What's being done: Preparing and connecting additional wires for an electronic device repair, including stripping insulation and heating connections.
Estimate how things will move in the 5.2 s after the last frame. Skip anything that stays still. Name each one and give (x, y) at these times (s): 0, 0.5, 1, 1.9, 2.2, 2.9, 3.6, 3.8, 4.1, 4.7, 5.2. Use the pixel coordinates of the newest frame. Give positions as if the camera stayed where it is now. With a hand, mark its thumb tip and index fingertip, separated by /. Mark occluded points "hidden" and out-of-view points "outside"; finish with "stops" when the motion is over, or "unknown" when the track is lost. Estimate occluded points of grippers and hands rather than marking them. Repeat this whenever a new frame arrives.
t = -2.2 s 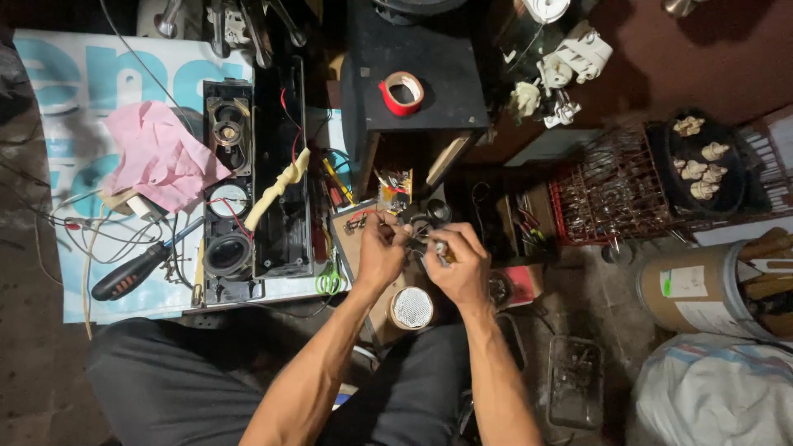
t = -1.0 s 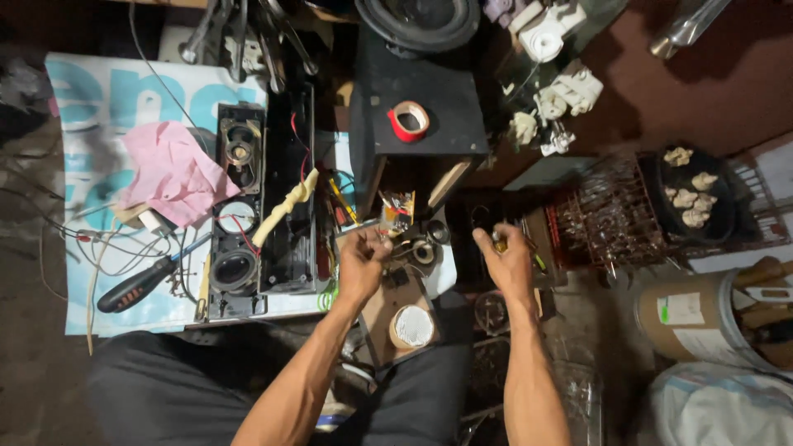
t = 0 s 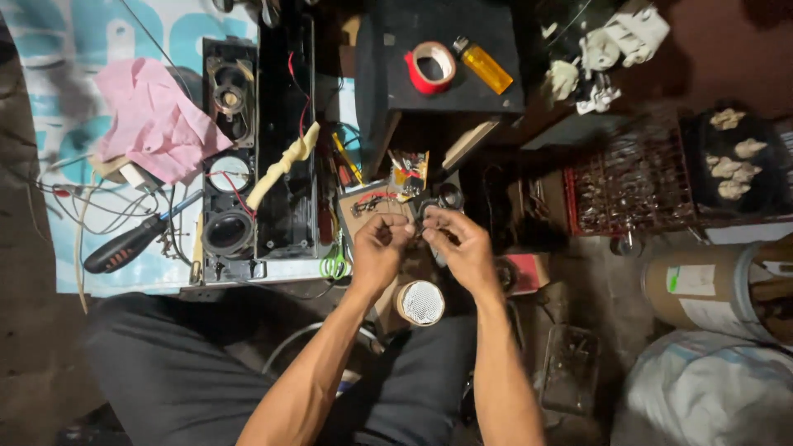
thin black wire: (420, 223) (425, 228) (420, 232) (422, 230) (425, 228) (438, 232) (437, 229) (435, 227) (436, 222) (423, 196) (427, 180)
left hand: (412, 227)/(405, 222) (413, 229)/(410, 219) (409, 225)/(399, 211) (410, 226)/(401, 212) (416, 235)/(406, 217) (440, 249)/(435, 213) (440, 247)/(425, 212) (439, 242)/(430, 214) (444, 236)/(431, 202) (442, 199)/(415, 182) (423, 174)/(419, 185)
right hand: (423, 232)/(428, 211) (438, 239)/(435, 233) (437, 243)/(434, 238) (434, 235)/(434, 226) (433, 230)/(433, 231) (445, 238)/(440, 232) (444, 235)/(442, 228) (442, 234)/(439, 227) (442, 227)/(443, 216) (435, 204)/(438, 196) (424, 186)/(430, 175)

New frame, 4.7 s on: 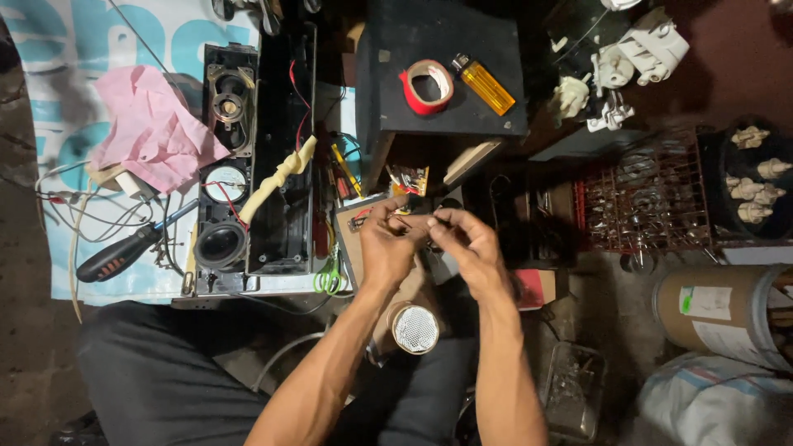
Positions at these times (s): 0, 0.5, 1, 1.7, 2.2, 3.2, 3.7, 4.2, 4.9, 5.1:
thin black wire: (419, 217) (424, 199) (413, 187) (414, 186) (402, 205) (408, 210) (412, 191) (410, 178) hidden hidden
left hand: (439, 222)/(412, 200) (421, 193)/(417, 203) (397, 180)/(405, 179) (409, 187)/(410, 204) (397, 206)/(395, 204) (403, 208)/(401, 208) (402, 189)/(407, 185) (402, 179)/(407, 171) (402, 173)/(403, 183) (404, 173)/(404, 183)
right hand: (431, 226)/(435, 217) (421, 205)/(427, 194) (424, 187)/(421, 181) (421, 195)/(416, 187) (409, 207)/(407, 205) (414, 210)/(409, 222) (418, 195)/(415, 187) (432, 167)/(426, 164) (416, 167)/(418, 172) (414, 167)/(418, 172)

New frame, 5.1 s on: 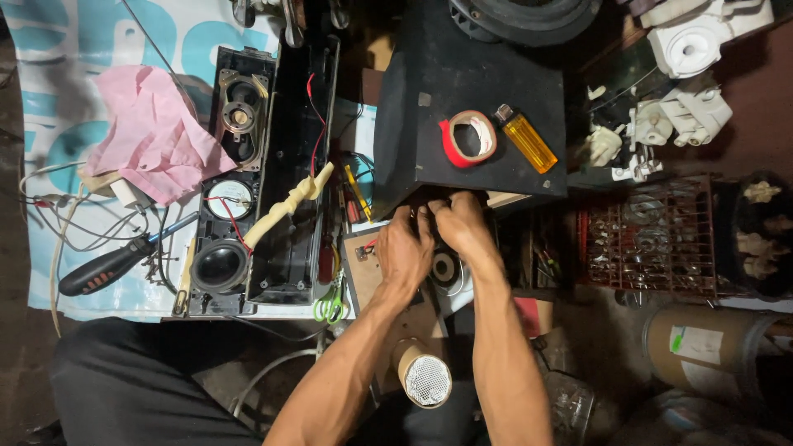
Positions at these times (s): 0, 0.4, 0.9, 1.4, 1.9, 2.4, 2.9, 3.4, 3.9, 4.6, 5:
left hand: (422, 210)/(420, 219) (430, 218)/(426, 220) (434, 220)/(424, 223) (433, 216)/(423, 224) (430, 207)/(429, 215) (426, 208)/(430, 212) (421, 204)/(423, 213) (431, 204)/(432, 208) (426, 210)/(435, 205) (424, 207)/(431, 214) (427, 203)/(440, 219)
right hand: (433, 204)/(435, 207) (438, 207)/(442, 211) (440, 201)/(447, 204) (438, 203)/(442, 209) (442, 200)/(443, 204) (440, 204)/(442, 201) (440, 203)/(441, 199) (445, 203)/(442, 200) (446, 206)/(445, 200) (443, 204)/(446, 197) (446, 209)/(451, 199)

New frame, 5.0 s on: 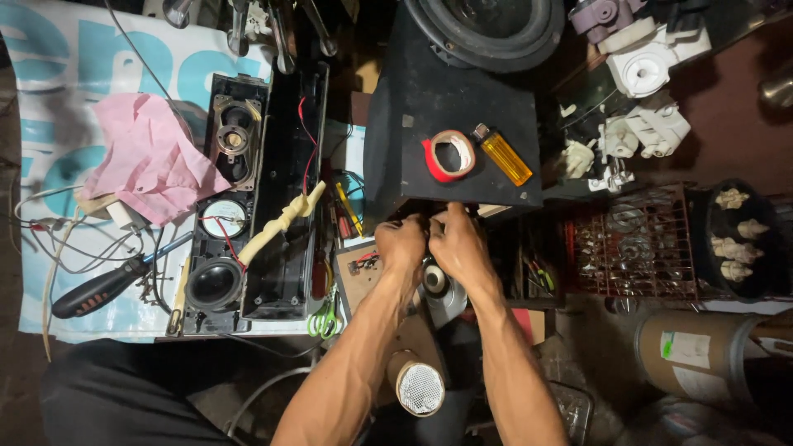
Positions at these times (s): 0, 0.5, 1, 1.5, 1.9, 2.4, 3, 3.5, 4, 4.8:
left hand: (415, 217)/(428, 232) (413, 217)/(423, 235) (422, 228)/(421, 226) (422, 225)/(420, 236) (421, 229)/(415, 230) (427, 236)/(420, 242) (422, 228)/(417, 241) (407, 227)/(413, 237) (411, 219)/(416, 236) (414, 223)/(426, 234)
right hand: (433, 222)/(438, 212) (429, 220)/(428, 216) (423, 217)/(426, 222) (418, 218)/(429, 224) (424, 220)/(424, 219) (424, 219)/(426, 220) (430, 216)/(432, 222) (421, 220)/(432, 219) (427, 214)/(433, 231) (432, 221)/(434, 209)

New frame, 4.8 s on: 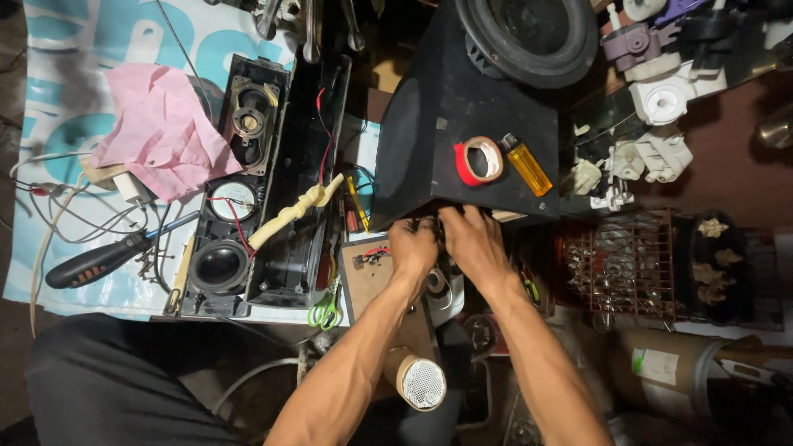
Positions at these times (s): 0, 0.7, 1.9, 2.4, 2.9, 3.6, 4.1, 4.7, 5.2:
left hand: (426, 222)/(437, 234) (428, 224)/(435, 237) (417, 227)/(431, 230) (409, 235)/(412, 226) (422, 231)/(424, 232) (425, 234)/(428, 233) (424, 236)/(427, 234) (423, 235)/(425, 234) (414, 232)/(419, 222)
right hand: (445, 222)/(448, 210) (441, 221)/(452, 235) (433, 221)/(446, 226) (436, 222)/(432, 227) (433, 236)/(431, 225) (436, 235)/(442, 241) (435, 242)/(437, 237) (436, 236)/(433, 236) (442, 232)/(445, 235)

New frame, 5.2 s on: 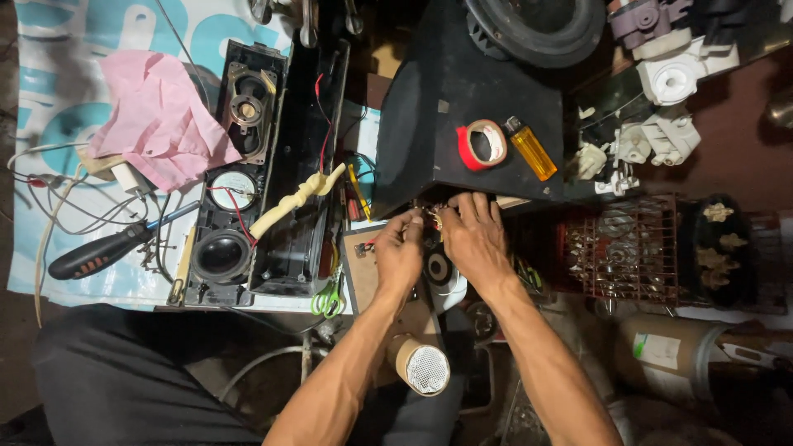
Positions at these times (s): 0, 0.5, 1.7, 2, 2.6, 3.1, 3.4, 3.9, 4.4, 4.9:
left hand: (415, 220)/(420, 209) (432, 219)/(435, 212) (424, 214)/(430, 210) (425, 212)/(430, 214) (434, 212)/(432, 222) (423, 209)/(429, 219) (427, 205)/(430, 218) (439, 205)/(435, 225) (432, 206)/(431, 218) (429, 208)/(433, 223)
right hand: (443, 219)/(447, 221) (445, 220)/(452, 217) (442, 215)/(446, 213) (444, 216)/(444, 214) (448, 217)/(443, 212) (446, 216)/(444, 212) (445, 215)/(444, 210) (451, 215)/(445, 211) (448, 212)/(446, 209) (444, 215)/(434, 211)

